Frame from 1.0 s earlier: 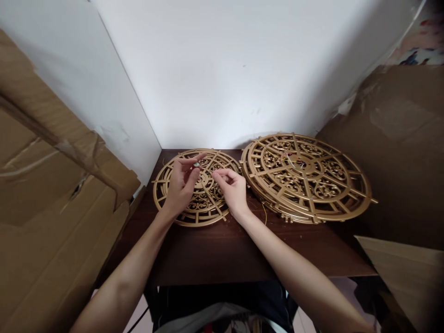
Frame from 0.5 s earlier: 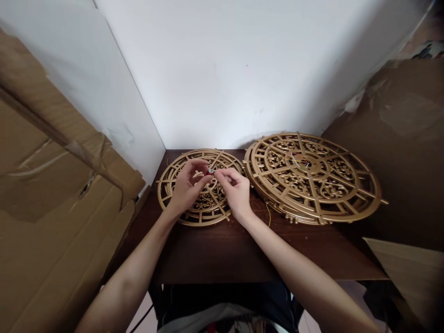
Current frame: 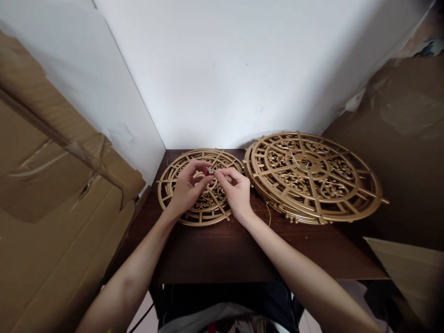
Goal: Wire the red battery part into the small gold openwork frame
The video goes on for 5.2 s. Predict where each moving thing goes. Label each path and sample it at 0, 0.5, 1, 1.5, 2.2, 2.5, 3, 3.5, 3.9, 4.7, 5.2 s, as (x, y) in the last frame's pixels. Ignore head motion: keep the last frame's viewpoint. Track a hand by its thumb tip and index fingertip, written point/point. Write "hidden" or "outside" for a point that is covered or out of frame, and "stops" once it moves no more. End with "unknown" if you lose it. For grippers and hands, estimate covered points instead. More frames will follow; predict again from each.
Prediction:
red battery stick: (207, 172) (207, 173) (207, 174) (208, 174) (208, 177) (207, 179) (206, 181) (204, 185) (202, 190) (193, 180) (191, 180)
thin yellow lead wire: (214, 175) (214, 175) hidden hidden hidden hidden hidden hidden (215, 175) (209, 181) (196, 195)
left hand: (213, 178)/(212, 167) (214, 178)/(212, 168) (214, 178)/(213, 172) (214, 179)/(212, 171) (214, 179)/(214, 173) (215, 179)/(213, 172) (214, 178)/(212, 172) (214, 179)/(212, 173) (211, 175)/(206, 170) (192, 163)/(188, 162) (190, 164)/(187, 163)
right hand: (216, 174)/(214, 174) (216, 174)/(214, 175) (216, 174)/(214, 175) (216, 174)/(214, 175) (216, 174)/(214, 175) (216, 174)/(214, 175) (216, 175)/(214, 175) (216, 175)/(214, 175) (215, 175)/(215, 168) (214, 180)/(210, 182) (199, 197)/(197, 198)

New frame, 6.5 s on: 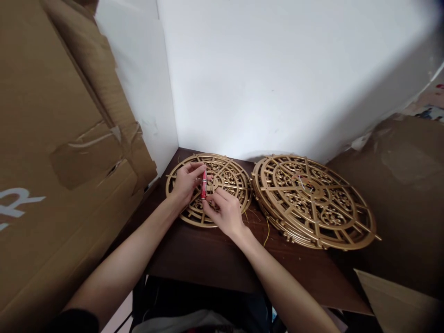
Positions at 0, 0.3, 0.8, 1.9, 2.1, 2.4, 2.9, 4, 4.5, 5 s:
red battery stick: (204, 184) (204, 185) (198, 179) (178, 169) (178, 170) (180, 171) (184, 176) (182, 172) (176, 170) (174, 170)
thin yellow lead wire: (205, 199) (205, 200) (221, 187) (227, 200) (230, 194) (228, 188) (218, 184) (202, 195) hidden hidden
left hand: (209, 166)/(204, 165) (208, 166)/(205, 166) (202, 162)/(200, 164) (183, 157)/(184, 157) (183, 157)/(184, 157) (185, 157)/(186, 157) (196, 158)/(195, 158) (190, 155)/(190, 155) (183, 152)/(183, 154) (180, 151)/(180, 153)
right hand: (206, 200)/(207, 206) (204, 202)/(206, 208) (223, 188)/(220, 190) (252, 195)/(253, 210) (252, 188)/(252, 201) (240, 181)/(236, 185) (221, 183)/(219, 181) (207, 203)/(201, 205) (250, 173)/(241, 189) (235, 181)/(233, 171)

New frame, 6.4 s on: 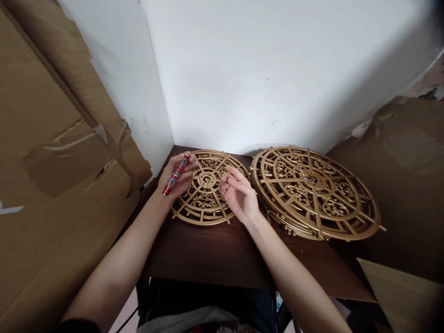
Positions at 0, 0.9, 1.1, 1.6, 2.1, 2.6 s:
thin yellow lead wire: (223, 178) (220, 184) (216, 179) (234, 171) (198, 186) (199, 187)
left hand: (185, 153)/(184, 155) (179, 150)/(177, 152) (180, 150)/(179, 153) (186, 155)/(184, 157) (195, 163)/(195, 164) (194, 162)/(193, 164)
right hand: (228, 179)/(226, 171) (222, 186)/(217, 177) (218, 182)/(216, 176) (240, 170)/(237, 167) (196, 202)/(193, 194) (201, 201)/(197, 205)

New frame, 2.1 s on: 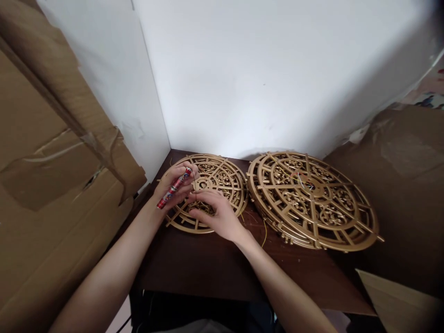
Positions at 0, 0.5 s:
right hand: (190, 211)/(187, 202) (196, 209)/(192, 213)

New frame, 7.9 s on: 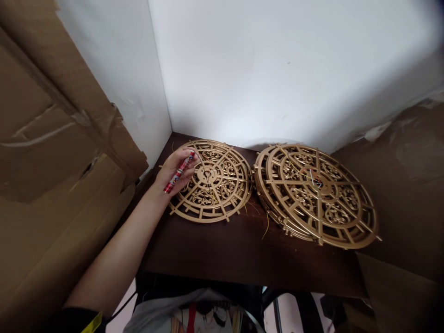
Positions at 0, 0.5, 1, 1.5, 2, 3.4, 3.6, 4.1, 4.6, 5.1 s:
red battery stick: (179, 173) (182, 174) (185, 176) (183, 174) (186, 176) (172, 165) (171, 165) (171, 165) (188, 171) (201, 180)
thin yellow lead wire: (214, 192) (214, 192) (214, 192) (202, 192) (215, 184) (234, 203) (232, 196) (248, 192) (218, 193) (203, 203)
left hand: (194, 152)/(192, 155) (197, 156)/(195, 156) (201, 159)/(199, 160) (198, 157)/(196, 157) (201, 159)/(198, 160) (181, 147)/(177, 150) (179, 146)/(175, 149) (178, 145)/(174, 149) (197, 153)/(195, 155) (208, 160)/(204, 162)

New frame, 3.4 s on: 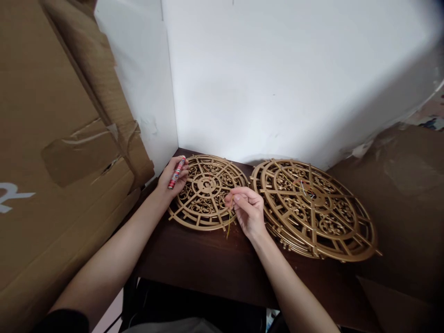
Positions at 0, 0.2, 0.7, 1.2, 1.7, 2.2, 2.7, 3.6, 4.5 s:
red battery stick: (176, 173) (175, 172) (175, 173) (190, 178) (200, 187) (206, 190) (206, 191) (212, 192) (198, 181)
thin yellow lead wire: (230, 211) (229, 204) (244, 199) (216, 200) (201, 211) (208, 205) (208, 206) (214, 205) (209, 198)
left hand: (186, 157)/(181, 159) (184, 157)/(180, 159) (183, 156)/(179, 158) (199, 163)/(197, 165) (208, 169)/(204, 172) (212, 172)/(207, 174) (212, 173)/(207, 175) (214, 174)/(207, 176) (208, 166)/(207, 161)
right hand: (233, 196)/(231, 192) (231, 194)/(231, 188) (250, 193)/(246, 188) (222, 198)/(214, 197) (204, 213)/(199, 216) (211, 208)/(207, 209) (209, 208)/(206, 209) (215, 208)/(214, 216) (216, 199)/(209, 204)

